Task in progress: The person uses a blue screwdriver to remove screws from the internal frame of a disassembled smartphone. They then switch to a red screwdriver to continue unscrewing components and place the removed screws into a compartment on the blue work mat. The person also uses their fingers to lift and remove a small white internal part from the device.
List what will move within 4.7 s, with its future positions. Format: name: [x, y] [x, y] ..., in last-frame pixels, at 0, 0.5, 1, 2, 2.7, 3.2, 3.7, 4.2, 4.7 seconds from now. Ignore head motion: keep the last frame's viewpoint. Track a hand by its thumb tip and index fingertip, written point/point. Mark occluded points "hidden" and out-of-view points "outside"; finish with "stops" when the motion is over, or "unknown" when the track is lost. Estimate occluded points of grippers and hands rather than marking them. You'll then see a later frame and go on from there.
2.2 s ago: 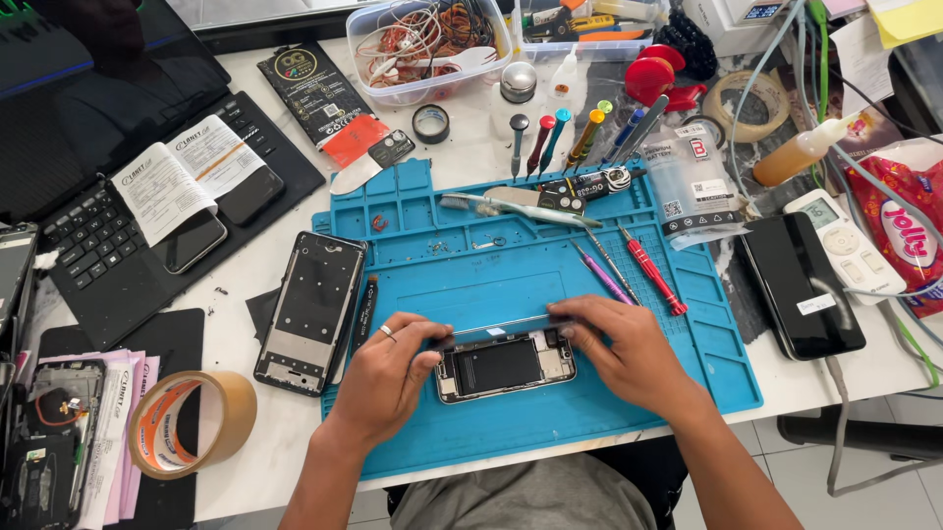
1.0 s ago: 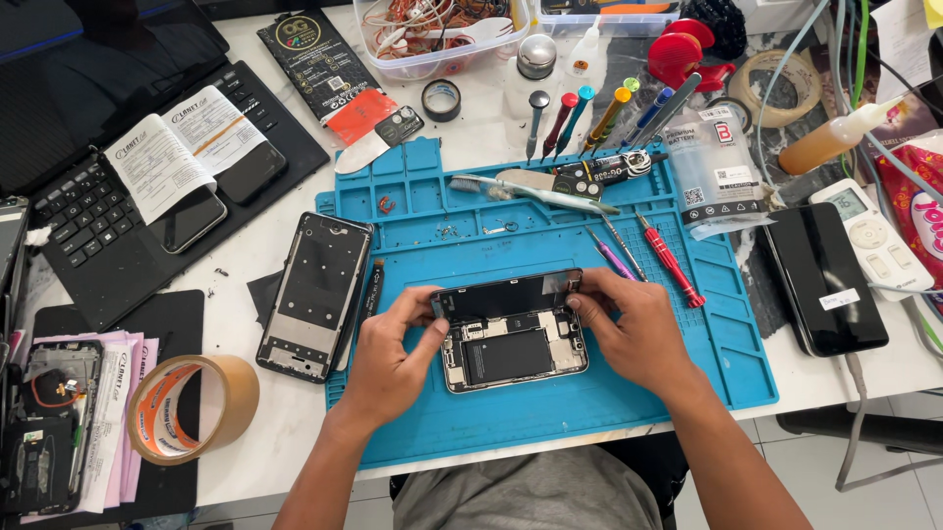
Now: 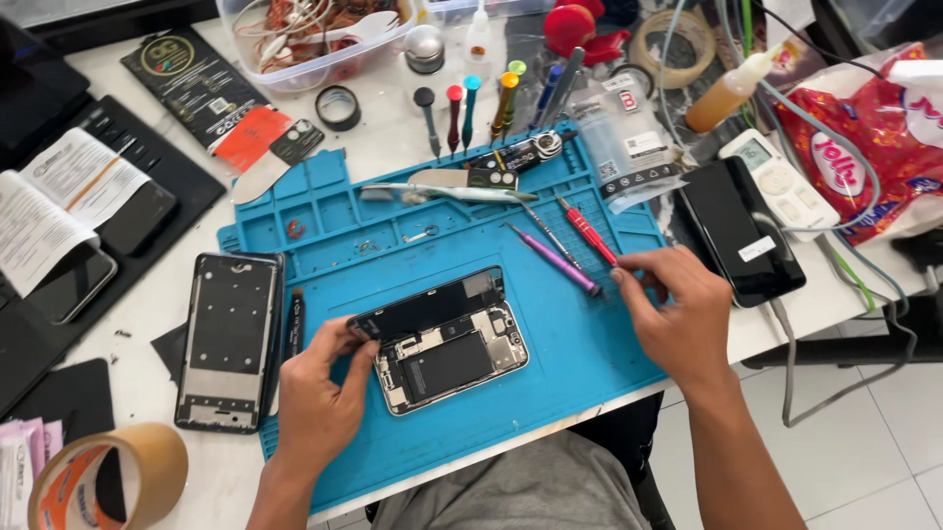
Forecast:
blue screwdriver: [547, 91] [547, 91] [547, 91] [575, 83] [607, 245] [447, 322] [424, 334] stops
right hand: [617, 267]/[615, 268] [573, 226]/[571, 212] [591, 33]/[584, 6] [582, 68]/[594, 65] [634, 230]/[630, 227] [453, 326]/[465, 312] [425, 345]/[433, 328] stops

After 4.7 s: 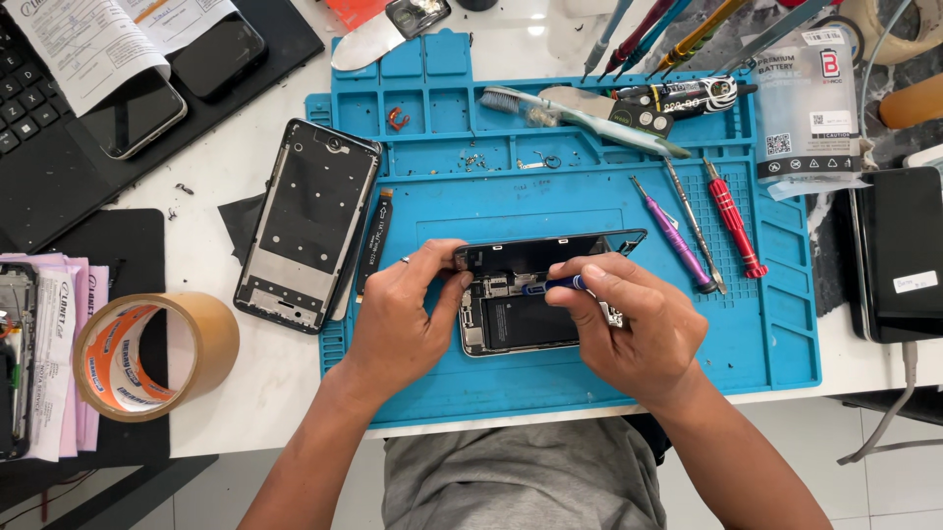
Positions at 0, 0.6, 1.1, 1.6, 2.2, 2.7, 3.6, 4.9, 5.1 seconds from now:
opened smartphone with hinged screen: [541, 297] [540, 299] [532, 305] [514, 308] [530, 304] [523, 304] [540, 295] [533, 290] [531, 290]
blue screwdriver: [560, 284] hidden hidden hidden hidden hidden [535, 291] [514, 284] [527, 289]
right hand: [557, 295]/[587, 280] [494, 285]/[540, 296] [497, 294]/[525, 301] [508, 313]/[511, 274] [530, 302]/[505, 294] [497, 292]/[537, 280] [518, 302]/[545, 272] [528, 283]/[525, 267] [506, 286]/[525, 279]

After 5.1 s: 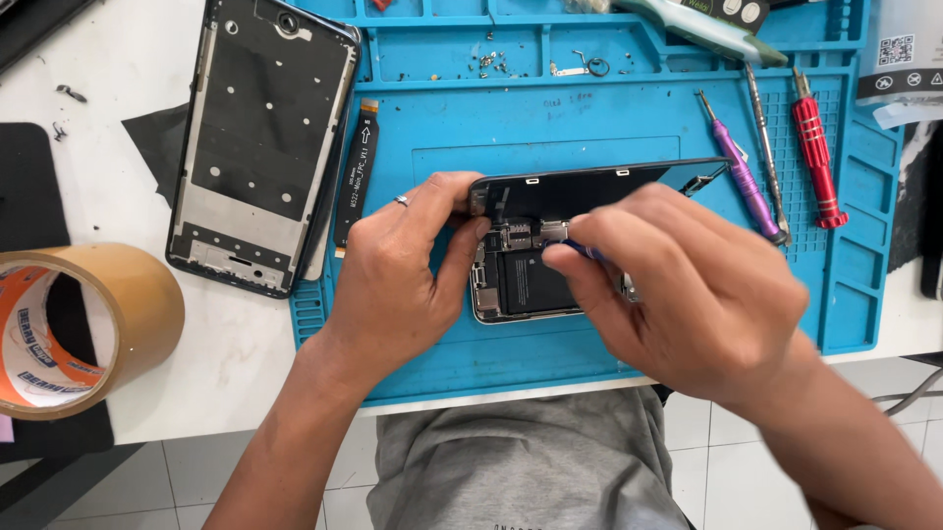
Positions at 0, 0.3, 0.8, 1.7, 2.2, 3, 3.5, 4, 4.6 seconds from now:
opened smartphone with hinged screen: [575, 246] [567, 249] [563, 248] [550, 254] [581, 249] [590, 243] [594, 241] [580, 227] [569, 210]
blue screwdriver: [586, 252] hidden hidden hidden [788, 292] [818, 322] [750, 295] [737, 267] [688, 257]
left hand: [475, 216]/[486, 190] [475, 218]/[486, 191] [480, 218]/[489, 195] [481, 222]/[489, 205] [482, 219]/[493, 172] [487, 222]/[498, 160] [487, 219]/[508, 164] [483, 216]/[499, 159] [489, 203]/[500, 152]
right hand: [556, 247]/[584, 237] [536, 261]/[600, 252] [578, 242]/[552, 245] [545, 237]/[579, 222] [761, 303]/[789, 313] [875, 297]/[830, 312] [742, 316]/[763, 298] [727, 261]/[743, 258] [659, 253]/[732, 223]

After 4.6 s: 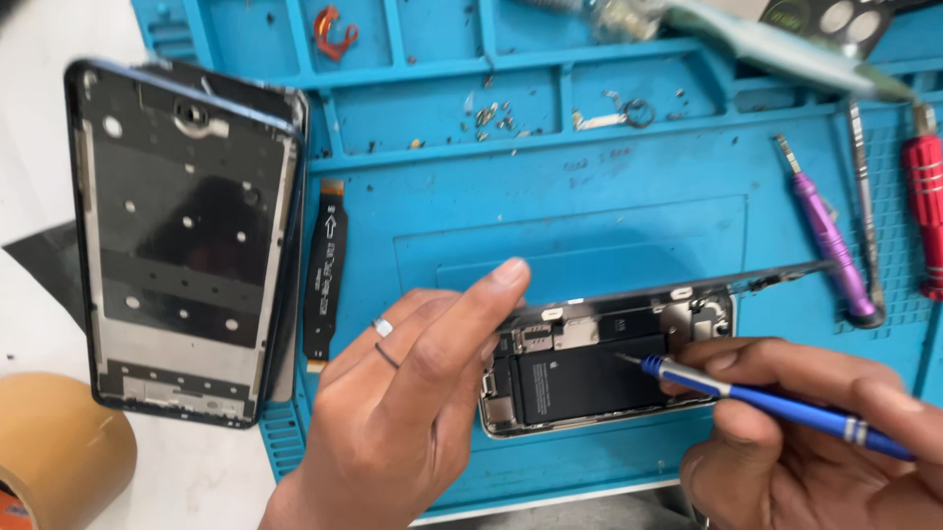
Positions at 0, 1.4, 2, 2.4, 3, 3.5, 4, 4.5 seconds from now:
opened smartphone with hinged screen: [607, 356] [619, 365] [616, 386] [610, 388] [601, 391] [599, 399] [611, 401] [630, 388]
blue screwdriver: [774, 405] [757, 400] hidden hidden [643, 408] [685, 408] [707, 409] [920, 397]
left hand: [493, 326]/[505, 276] [486, 332]/[499, 275] [479, 338]/[501, 282] [478, 342]/[502, 290] [475, 343]/[502, 294] [475, 344]/[503, 299] [480, 350]/[502, 302] [493, 341]/[517, 298]
right hand: [728, 382]/[847, 372] [724, 399]/[861, 404] [650, 384]/[686, 379] [676, 401]/[678, 445] [664, 421]/[653, 390] [641, 429]/[705, 376] [667, 401]/[709, 373] [862, 384]/outside

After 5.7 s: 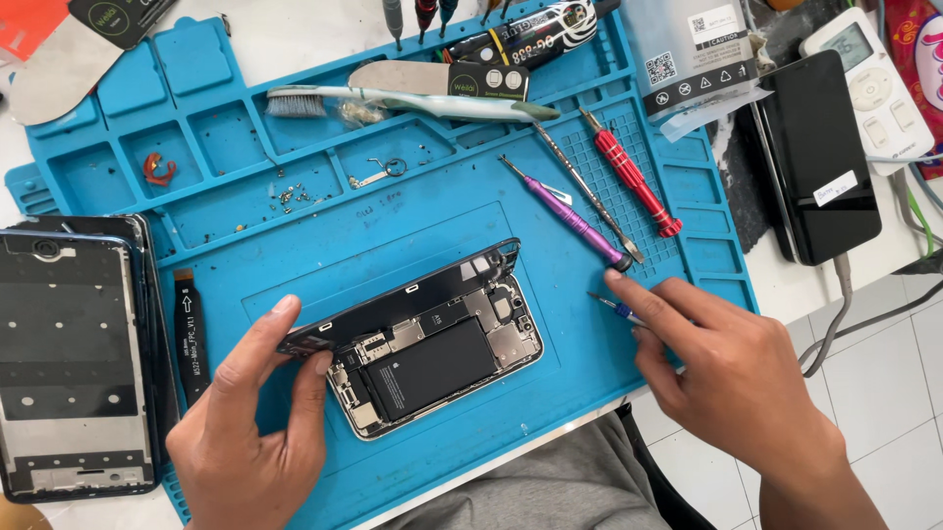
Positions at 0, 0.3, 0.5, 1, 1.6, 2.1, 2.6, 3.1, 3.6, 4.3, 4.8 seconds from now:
opened smartphone with hinged screen: [424, 346] [425, 346] [425, 346] [410, 351] [369, 363] [377, 361] [380, 364] [384, 370] [367, 378] [370, 373] [396, 358]
blue screwdriver: [628, 314] [667, 308] [632, 349] stops
red screwdriver: [631, 174] [631, 174] [631, 174] [764, 274] [430, 353] [428, 344] [411, 349] [396, 355] [382, 360] [380, 358] [671, 308]
left hand: [321, 352]/[286, 315] [321, 354]/[286, 313] [321, 353]/[285, 314] [307, 357]/[284, 313] [282, 360]/[264, 311] [284, 360]/[267, 310] [285, 362]/[267, 314] [293, 365]/[272, 319] [291, 365]/[267, 322] [290, 361]/[265, 319] [301, 358]/[280, 314]
right hand: [649, 320]/[610, 282] [644, 305]/[649, 291] [656, 216]/[673, 195] [827, 313]/[749, 273] [409, 368]/[428, 370] [412, 360]/[422, 356] [306, 444]/[369, 418] [330, 418]/[388, 405] [375, 395]/[369, 373] [355, 388]/[365, 369] [642, 333]/[689, 308]

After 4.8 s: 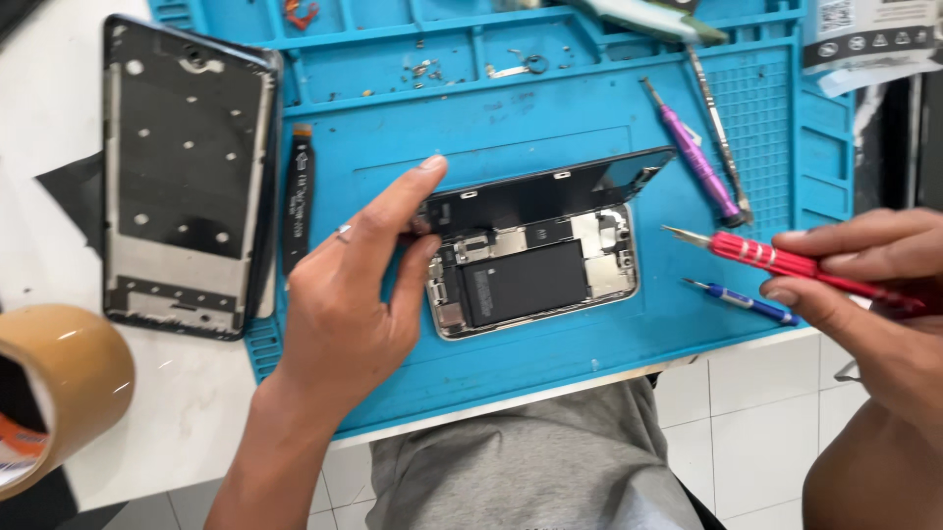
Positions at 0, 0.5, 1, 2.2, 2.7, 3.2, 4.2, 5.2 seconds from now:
red screwdriver: [796, 268] [751, 284] [745, 273] outside hidden hidden outside outside
right hand: [768, 283]/[836, 262] [760, 283]/[708, 245] [762, 288]/[704, 217] [466, 4]/[483, 5] [452, 77]/[448, 40] [451, 60]/[456, 43] [453, 60]/[458, 58] [440, 35]/[446, 29]

